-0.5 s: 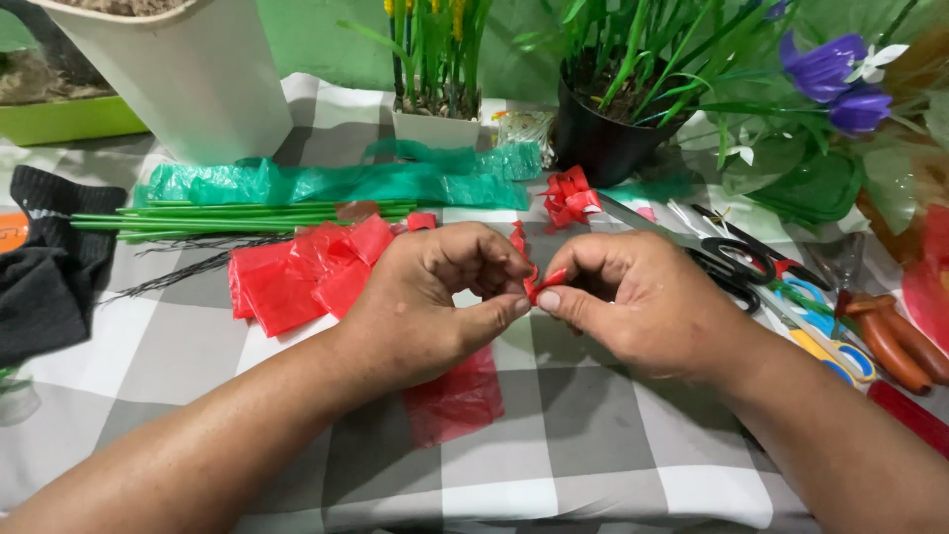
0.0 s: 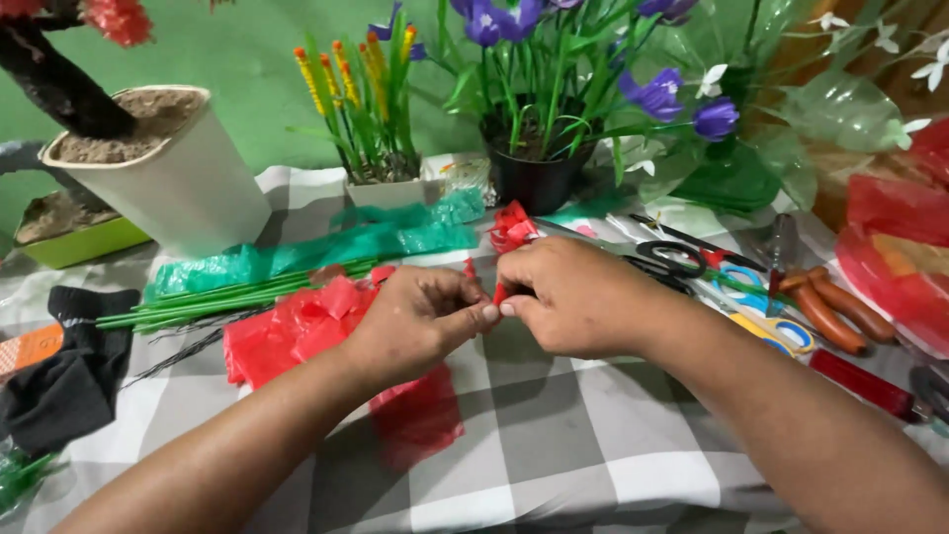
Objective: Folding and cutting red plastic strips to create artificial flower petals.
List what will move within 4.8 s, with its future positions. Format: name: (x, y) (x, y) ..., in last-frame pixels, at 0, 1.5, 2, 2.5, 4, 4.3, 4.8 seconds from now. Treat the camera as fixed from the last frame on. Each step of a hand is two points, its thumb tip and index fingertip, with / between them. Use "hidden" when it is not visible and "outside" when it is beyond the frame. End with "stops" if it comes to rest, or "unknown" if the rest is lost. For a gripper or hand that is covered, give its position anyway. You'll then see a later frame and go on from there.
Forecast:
black-handled scissors: (635, 258) (611, 246) (608, 201) (460, 278) (453, 288) (453, 281) (447, 290)
red plastic flower petals: (500, 295) (491, 327) stops
folded red plastic piece: hidden (384, 224) (344, 200) (347, 201) (367, 216) (371, 218) (376, 227)
left hand: (493, 312)/(490, 312) (383, 234)/(391, 244) (345, 210)/(353, 217) (348, 216)/(360, 221) (372, 232)/(380, 248) (374, 236)/(383, 248) (373, 242)/(386, 256)
right hand: (506, 304)/(518, 309) (655, 274)/(646, 251) (682, 247)/(662, 206) (474, 354)/(473, 271) (464, 364)/(467, 290) (462, 365)/(466, 285) (445, 367)/(456, 290)

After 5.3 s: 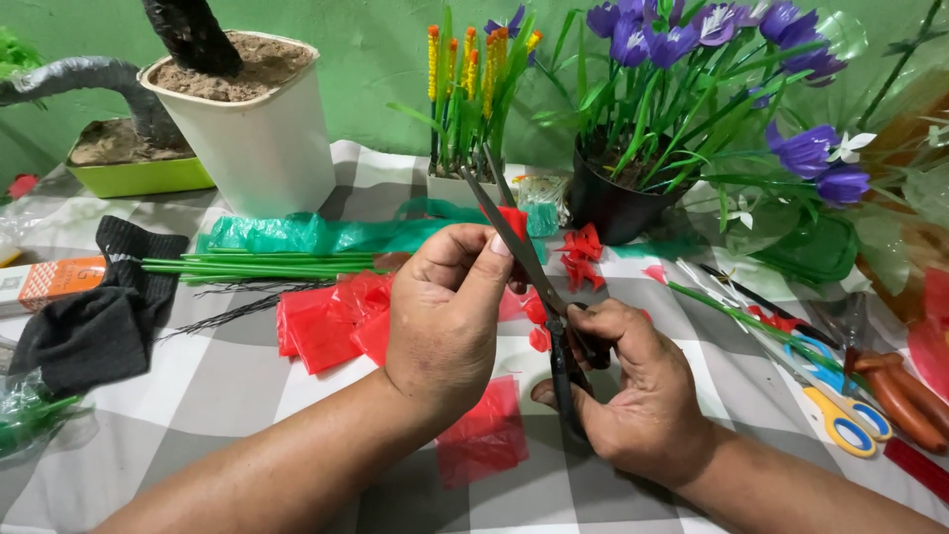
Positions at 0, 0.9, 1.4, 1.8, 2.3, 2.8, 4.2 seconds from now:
black-handled scissors: (553, 309) (555, 307) (579, 299) (599, 299) (616, 303) (631, 306) (634, 419)
folded red plastic piece: (512, 225) (506, 216) (501, 200) (498, 196) (495, 206) (486, 220) (573, 342)
left hand: (504, 240)/(514, 257) (499, 233)/(504, 246) (496, 222)/(495, 236) (493, 215)/(484, 235) (492, 222)/(467, 240) (497, 231)/(466, 251) (570, 344)/(573, 348)
right hand: (536, 388)/(569, 315) (551, 382)/(574, 325) (585, 390)/(602, 313) (615, 380)/(620, 312) (644, 380)/(636, 312) (665, 379)/(658, 312) (583, 355)/(568, 342)

